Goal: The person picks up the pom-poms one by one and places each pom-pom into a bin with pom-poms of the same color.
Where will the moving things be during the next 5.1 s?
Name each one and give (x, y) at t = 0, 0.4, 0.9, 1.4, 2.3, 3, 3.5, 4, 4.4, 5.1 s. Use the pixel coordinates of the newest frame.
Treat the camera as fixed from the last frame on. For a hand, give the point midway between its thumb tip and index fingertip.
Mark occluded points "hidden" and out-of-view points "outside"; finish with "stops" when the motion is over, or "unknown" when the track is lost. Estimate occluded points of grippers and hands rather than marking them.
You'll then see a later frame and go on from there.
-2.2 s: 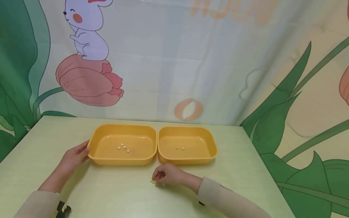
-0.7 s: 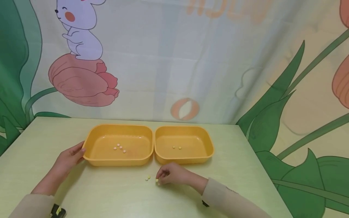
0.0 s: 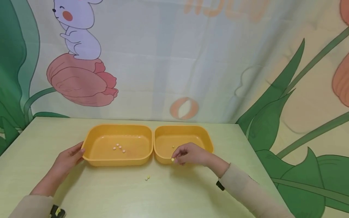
yellow pom-pom: (173, 159) (180, 144) (181, 132) (178, 132) (178, 138) (176, 142) stops
right hand: (174, 157) (181, 142) (182, 131) (179, 131) (179, 137) (178, 140) (177, 140) (178, 139) (178, 133) (171, 141)

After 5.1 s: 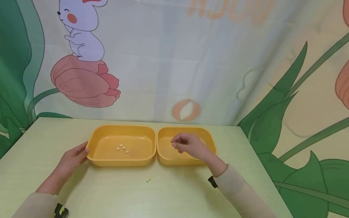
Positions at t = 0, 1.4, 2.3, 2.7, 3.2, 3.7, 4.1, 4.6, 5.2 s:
yellow pom-pom: (149, 179) (149, 178) (152, 177) (165, 173) (177, 162) (184, 147) (186, 137) (182, 132) (183, 137)
right hand: (172, 142) (153, 174) (156, 173) (166, 169) (178, 159) (184, 145) (186, 136) (183, 131) (184, 136)

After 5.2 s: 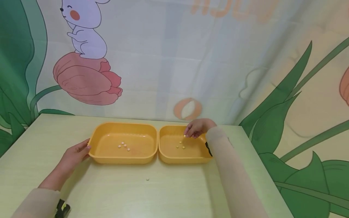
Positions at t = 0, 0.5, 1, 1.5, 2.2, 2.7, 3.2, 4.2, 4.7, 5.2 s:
yellow pom-pom: (184, 136) (186, 139) (187, 141) stops
right hand: (185, 134) (187, 137) (187, 139) (187, 140) (188, 141) (188, 139) (189, 136) (184, 135) (169, 155) (155, 170)

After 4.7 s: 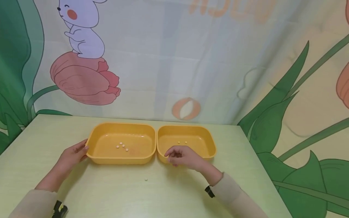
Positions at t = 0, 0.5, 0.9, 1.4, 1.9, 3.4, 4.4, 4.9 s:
white pom-pom: (146, 179) (146, 179) (146, 179) (146, 179) (146, 179) (123, 139) (115, 146) (116, 150)
right hand: (167, 155) (153, 170) (150, 173) (149, 174) (150, 175) (128, 138) (121, 143) (121, 147)

